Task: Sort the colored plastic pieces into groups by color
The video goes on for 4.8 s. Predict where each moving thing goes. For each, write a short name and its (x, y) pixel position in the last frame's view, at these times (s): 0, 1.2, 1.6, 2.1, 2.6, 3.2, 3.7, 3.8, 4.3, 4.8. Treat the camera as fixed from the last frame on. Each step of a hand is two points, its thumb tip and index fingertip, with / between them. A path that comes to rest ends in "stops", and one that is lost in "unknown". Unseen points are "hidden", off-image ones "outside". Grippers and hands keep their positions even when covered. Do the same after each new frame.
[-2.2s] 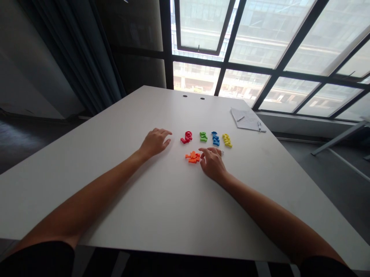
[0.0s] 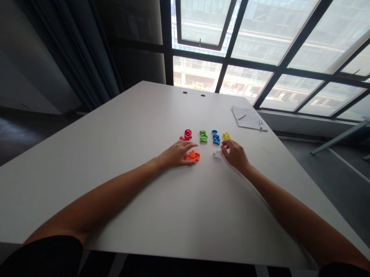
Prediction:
orange plastic pieces: (193, 156) (201, 151) stops
left hand: (195, 162)/(198, 147) (193, 168)/(202, 160) (188, 179)/(195, 165) (190, 203)/(198, 166) (191, 201)/(198, 168) (192, 196)/(198, 168) (190, 185)/(187, 188) (192, 189)/(185, 193) (195, 200)/(185, 202) (182, 145)/(176, 150)
right hand: (222, 147)/(221, 146) (219, 161)/(215, 160) (214, 184)/(206, 176) (199, 199)/(201, 163) unknown

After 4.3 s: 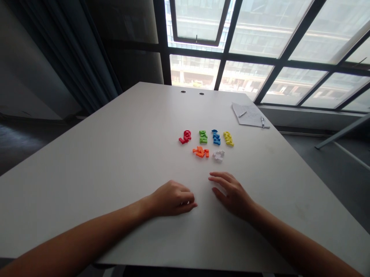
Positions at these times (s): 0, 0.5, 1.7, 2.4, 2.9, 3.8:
orange plastic pieces: (201, 152) (201, 152) (201, 152) (202, 154) (202, 162) (203, 176)
white plastic pieces: (219, 156) (219, 156) (219, 156) (213, 160) (213, 170) (216, 182)
red plastic pieces: (186, 137) (186, 137) (186, 138) (194, 149) (192, 157) hidden
yellow plastic pieces: (228, 138) (228, 138) (226, 137) (218, 146) (210, 155) (217, 166)
green plastic pieces: (203, 135) (203, 135) (203, 135) (203, 135) (203, 135) (202, 151)
blue plastic pieces: (216, 137) (216, 137) (216, 137) (212, 140) (202, 151) (206, 156)
left hand: (196, 204)/(186, 207) (181, 148)/(175, 152) (186, 146)/(188, 130) (198, 167)/(198, 139) (202, 161)/(206, 145) (201, 158)/(202, 145)
right hand: (214, 188)/(208, 180) (231, 167)/(224, 168) (223, 137)/(227, 129) (208, 147)/(208, 137) (207, 141)/(204, 133) (214, 150)/(208, 139)

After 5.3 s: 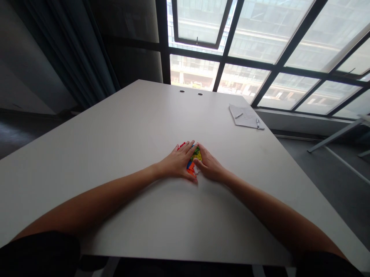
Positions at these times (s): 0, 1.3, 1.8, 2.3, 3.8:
orange plastic pieces: (191, 170) (147, 141) stops
white plastic pieces: (197, 170) (162, 138) stops
red plastic pieces: (182, 145) (148, 142) (140, 140) (138, 144) (138, 144)
yellow plastic pieces: (198, 156) (155, 131) stops
green plastic pieces: (196, 152) (146, 130) stops
blue plastic pieces: (190, 163) (163, 125) stops
left hand: (198, 181)/(199, 144) (198, 168)/(198, 164) (174, 138)/(174, 139) (186, 152)/(186, 148) (185, 166)/(179, 170)
right hand: (192, 161)/(194, 144) (203, 122)/(199, 125) (209, 153)/(205, 149) (210, 153)/(205, 151) (209, 165)/(212, 174)

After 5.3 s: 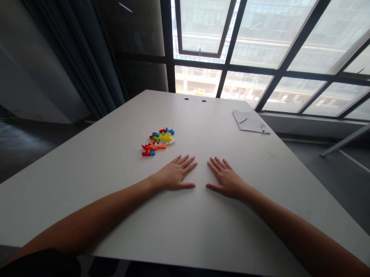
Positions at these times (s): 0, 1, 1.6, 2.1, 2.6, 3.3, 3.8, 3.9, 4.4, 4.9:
yellow plastic pieces: (165, 138) (168, 139) (172, 149) (170, 149) stops
blue plastic pieces: (170, 132) (170, 132) (179, 144) (182, 155) (194, 164) (205, 168) (206, 168) stops
left hand: (194, 188)/(198, 164) (177, 136)/(173, 126) (179, 152)/(182, 144) (182, 158)/(188, 149) (192, 165)/(196, 162) (196, 170)/(205, 160) (198, 163)/(202, 158) (197, 164)/(202, 158) (197, 167)/(203, 165) (199, 166)/(203, 167)
right hand: (206, 187)/(206, 162) (219, 168)/(212, 170) (219, 169)/(213, 170) (219, 168)/(213, 169) (218, 167)/(212, 168) (212, 172)/(209, 167) (212, 172)/(208, 165) (212, 172)/(208, 166) (213, 168)/(210, 162) (212, 166)/(210, 162)

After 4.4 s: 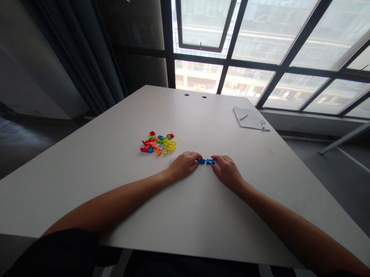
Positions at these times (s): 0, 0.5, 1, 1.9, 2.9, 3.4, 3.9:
orange plastic pieces: (155, 147) (155, 147) (155, 147) (155, 147) (161, 151) (162, 156) (164, 155)
red plastic pieces: (146, 146) (146, 146) (146, 146) (146, 146) (157, 147) (162, 147) (159, 149)
yellow plastic pieces: (169, 145) (169, 145) (169, 145) (169, 145) (169, 145) (179, 150) (183, 146)
green plastic pieces: (158, 139) (158, 139) (158, 139) (158, 139) (167, 139) (177, 144) (179, 144)
blue plastic pieces: (206, 162) (207, 161) (206, 160) (213, 138) stops
round red plastic piece: (172, 136) (172, 136) (172, 136) (172, 136) (172, 136) (175, 137) (183, 137)
left hand: (197, 162)/(203, 161) (199, 162)/(203, 162) (200, 164)/(202, 161) (156, 146)/(158, 146) (164, 137)/(164, 133) (171, 136)/(173, 132) (163, 151)/(162, 148)
right hand: (213, 164)/(210, 158) (212, 161)/(210, 158) (208, 164)/(206, 155) (214, 140)/(212, 137) (206, 146)/(201, 143) (199, 149)/(196, 142) (193, 150)/(188, 145)

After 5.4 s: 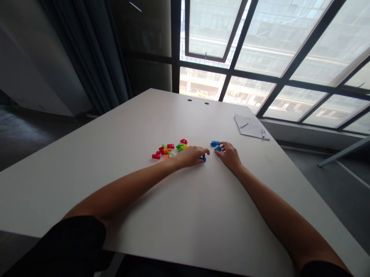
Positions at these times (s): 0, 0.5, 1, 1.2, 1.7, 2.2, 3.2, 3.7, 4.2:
red plastic pieces: (160, 152) (160, 152) (160, 152) (160, 152) (160, 152) (160, 151) (157, 154) (156, 153) (174, 146)
blue plastic pieces: (216, 144) (216, 146) (215, 145) (214, 145) (229, 148) stops
small red plastic piece: (171, 146) (171, 146) (171, 146) (171, 146) (171, 146) (171, 146) (171, 146) (183, 138) (199, 143)
left hand: (203, 161)/(209, 157) (211, 150)/(215, 143) (207, 146)/(212, 139) (204, 145)/(208, 139) (185, 164)/(188, 166) (161, 157)/(163, 149) (159, 160)/(161, 155) (159, 160)/(162, 155) (175, 153)/(178, 146)
right hand: (217, 151)/(219, 145) (220, 150)/(221, 143) (212, 148)/(213, 137) (210, 146)/(209, 142) (227, 149)/(225, 144) (196, 142)/(188, 140) (180, 144)/(176, 140) (185, 141)/(182, 137) (202, 145)/(199, 139)

